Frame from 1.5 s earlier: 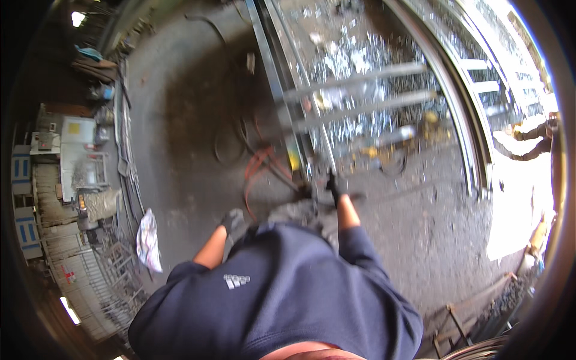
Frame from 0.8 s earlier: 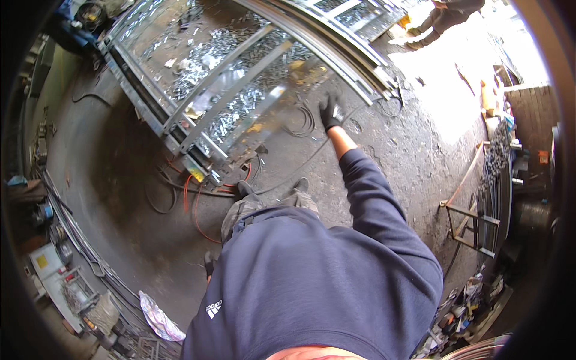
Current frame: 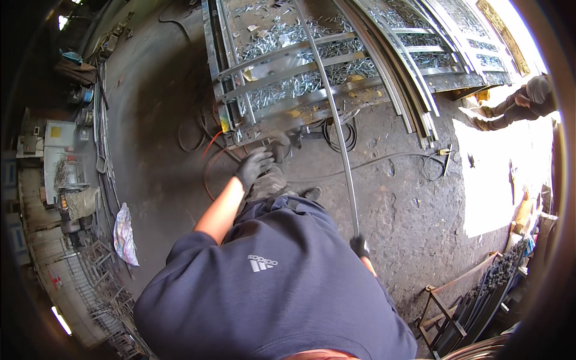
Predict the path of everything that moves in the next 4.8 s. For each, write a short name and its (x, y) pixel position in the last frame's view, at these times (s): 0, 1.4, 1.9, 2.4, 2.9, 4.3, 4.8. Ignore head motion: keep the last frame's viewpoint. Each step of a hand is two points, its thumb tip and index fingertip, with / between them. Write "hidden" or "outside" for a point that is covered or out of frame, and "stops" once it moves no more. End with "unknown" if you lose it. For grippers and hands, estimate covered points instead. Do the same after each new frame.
long square metal tube: (335, 112) (302, 179) (298, 174) (291, 154) (293, 150) (260, 51) (258, 50)
left hand: (260, 155)/(265, 149) (282, 123)/(287, 126) (289, 146)/(292, 148) (280, 141)/(282, 146) (218, 156)/(219, 160) (208, 181)/(207, 183) (206, 181)/(207, 186)
right hand: (351, 239)/(355, 239) (328, 274)/(327, 281) (325, 265)/(323, 272) (320, 251)/(318, 256) (321, 248)/(318, 254) (290, 145)/(291, 147) (287, 138)/(288, 147)

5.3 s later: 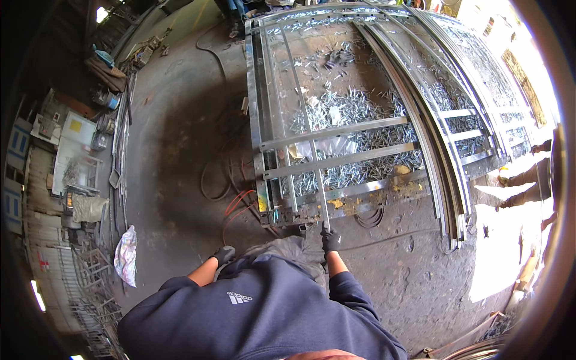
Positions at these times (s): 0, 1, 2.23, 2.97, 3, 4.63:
left hand: (234, 254)/(234, 256) (241, 249)/(240, 252) (233, 258)/(234, 262) (235, 269)/(232, 271) (234, 266)/(233, 268) (364, 220)/(366, 226)
right hand: (325, 229)/(323, 232) (323, 227)/(320, 231) (321, 222)/(321, 227) (318, 209)/(318, 201) (317, 209)/(318, 199) (367, 318)/(363, 323)

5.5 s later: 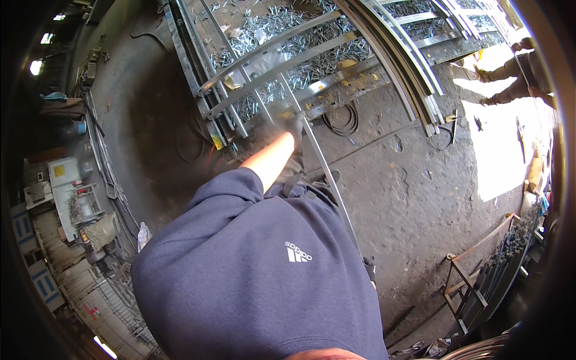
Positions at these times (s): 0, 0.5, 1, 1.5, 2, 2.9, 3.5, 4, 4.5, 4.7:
long square metal tube: (322, 160) (325, 162) (316, 138) (310, 128) (258, 43) (262, 48) (257, 42) stops
left hand: (302, 112)/(304, 114) (302, 116)/(304, 118) (263, 166)/(262, 167) (234, 183)/(235, 184) (228, 186)/(230, 187) (227, 183)/(226, 185) (228, 188)/(229, 192) (227, 184)/(227, 187) (235, 172)/(236, 175) (243, 165)/(245, 169)
right hand: (360, 255)/(359, 263) (362, 251)/(361, 258) (353, 219)/(350, 222) (354, 220)/(352, 224) (308, 125)/(308, 122) (313, 147)/(316, 145) (315, 138)/(312, 143) (301, 119)/(299, 114) (393, 111)/(403, 104) (399, 114)/(409, 105)

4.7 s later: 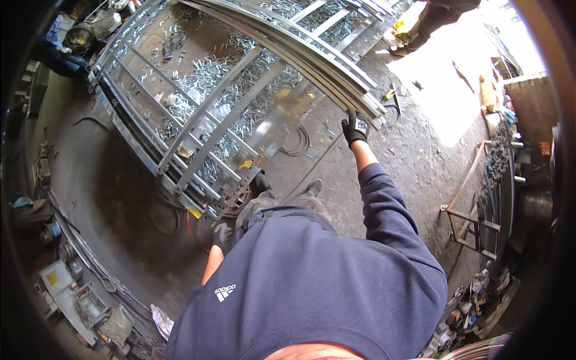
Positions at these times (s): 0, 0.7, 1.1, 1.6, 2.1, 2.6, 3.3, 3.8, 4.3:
long square metal tube: (284, 52) (267, 69) (322, 135) (320, 149) (327, 176) (320, 178) (312, 170) (338, 180) (332, 181)
left hand: (225, 223)/(228, 225) (255, 215)/(256, 214) (284, 174)/(285, 174) (305, 141)/(313, 143) (284, 137)/(289, 137) (275, 138)/(277, 136) (256, 191)/(256, 194) (253, 189)/(253, 191) (254, 198)/(253, 199)
right hand: (345, 122)/(351, 110) (328, 141)/(321, 141) (378, 221)/(377, 223) (373, 209)/(372, 219) (384, 240)/(385, 246) (383, 241)/(384, 246) (365, 223)/(365, 228) (371, 214)/(372, 218) (369, 215)/(367, 217)

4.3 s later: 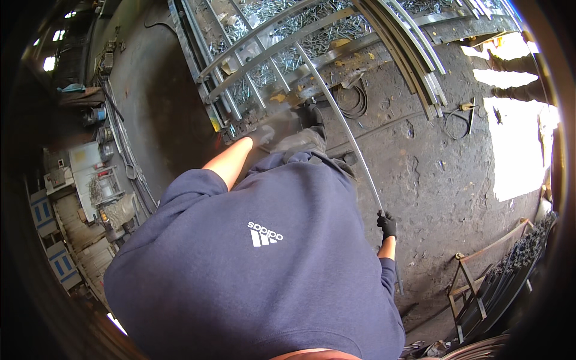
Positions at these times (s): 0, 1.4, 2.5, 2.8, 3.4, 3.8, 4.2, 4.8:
long square metal tube: (356, 151) (286, 30) (289, 32) (280, 20) (270, 7) (270, 13) stops
left hand: (275, 133)/(275, 134) (254, 130)/(254, 132) (254, 146)/(251, 152) (251, 142)/(250, 147) (248, 136)/(246, 141) (262, 134)/(261, 140) (270, 125)/(271, 126) (294, 145)/(296, 148)
right hand: (381, 211)/(378, 212) (335, 112)/(342, 102) (350, 146)/(347, 146) (337, 119)/(333, 117) (320, 92)/(319, 94) (390, 79)/(405, 61) (425, 77)/(426, 50) (393, 91)/(396, 82)

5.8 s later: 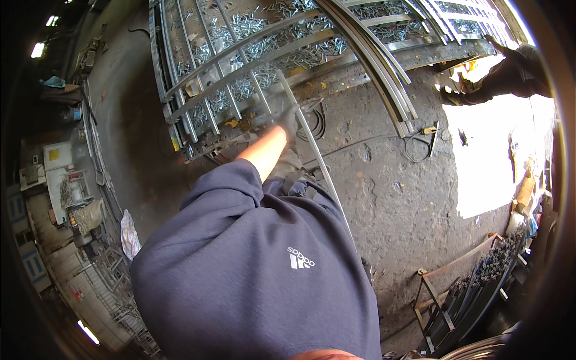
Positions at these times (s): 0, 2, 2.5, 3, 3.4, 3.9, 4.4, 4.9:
long square metal tube: (321, 162) (259, 26) (284, 67) (276, 53) (264, 34) (260, 25) (257, 22) (261, 25)
left hand: (295, 105)/(300, 108) (222, 156)/(224, 158) (228, 173)/(228, 172) (224, 148)/(226, 149) (225, 177)/(225, 176) (225, 159)/(223, 163) (227, 159)/(224, 159) (225, 153)/(225, 156)
right hand: (357, 254)/(355, 262) (292, 93)/(300, 82) (335, 191)/(334, 193) (320, 166)/(322, 159) (314, 139)/(312, 138) (304, 116)/(305, 124) (300, 102)/(297, 106) (298, 99)/(302, 99)

